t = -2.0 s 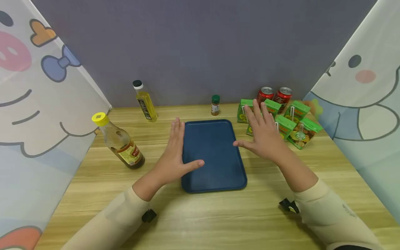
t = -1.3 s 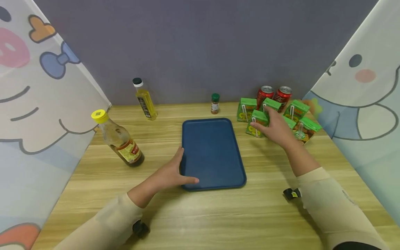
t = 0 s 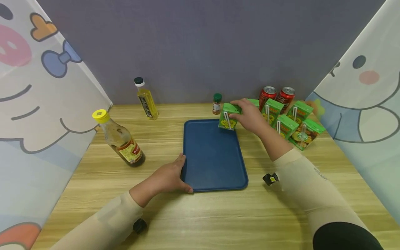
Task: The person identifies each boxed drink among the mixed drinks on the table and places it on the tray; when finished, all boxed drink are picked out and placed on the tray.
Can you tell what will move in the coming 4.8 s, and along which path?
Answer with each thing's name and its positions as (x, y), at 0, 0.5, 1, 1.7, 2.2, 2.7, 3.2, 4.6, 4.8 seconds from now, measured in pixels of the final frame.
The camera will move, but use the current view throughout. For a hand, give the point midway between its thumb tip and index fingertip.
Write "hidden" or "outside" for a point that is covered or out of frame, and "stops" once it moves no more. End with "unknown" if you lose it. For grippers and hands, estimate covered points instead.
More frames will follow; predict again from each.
green juice box with straw: (229, 117) (204, 121) (197, 121) stops
green juice box with straw: (284, 129) (284, 129) (284, 129) (284, 129) (284, 129) (278, 130) (255, 119) (223, 121) (223, 121)
right hand: (230, 108) (203, 113) (194, 113) (240, 93) (282, 112) (281, 117) (256, 108) (243, 102) (270, 97)

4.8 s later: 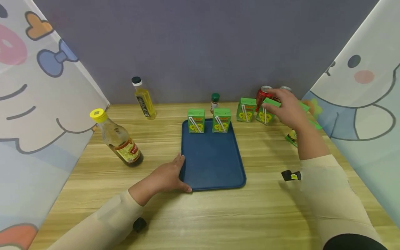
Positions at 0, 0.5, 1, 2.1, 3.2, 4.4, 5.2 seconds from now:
green juice box with fruit picture: (294, 138) (294, 138) (298, 133) (240, 128) (196, 139) stops
green juice box with straw: (304, 108) (304, 108) (304, 108) (304, 108) (304, 108) (304, 108) (296, 114)
right hand: (267, 96) (307, 112) (306, 123) (240, 120) (191, 134) (306, 88) (302, 109)

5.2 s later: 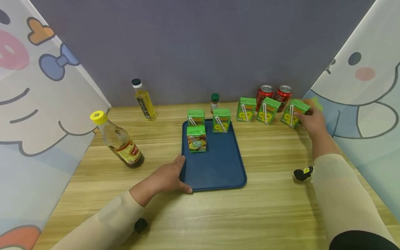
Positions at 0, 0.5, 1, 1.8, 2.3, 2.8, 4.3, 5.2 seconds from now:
green juice box with straw: (294, 113) (297, 97) (262, 106) (222, 137) stops
green juice box with straw: (268, 111) (268, 111) (268, 111) (268, 111) (268, 111) (268, 111) (271, 103) (245, 105)
right hand: (302, 108) (307, 91) (268, 101) (227, 133) (227, 132) (255, 102) (280, 97) (256, 98)

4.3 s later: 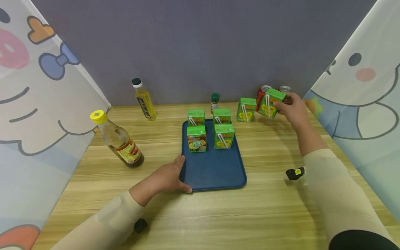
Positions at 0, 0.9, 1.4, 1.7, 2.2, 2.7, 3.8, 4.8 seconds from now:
green juice box with straw: (272, 103) (246, 105) (220, 137) (210, 152) (203, 161) stops
right hand: (280, 97) (256, 98) (226, 133) (215, 150) (207, 159) (209, 143) (255, 98) (257, 103)

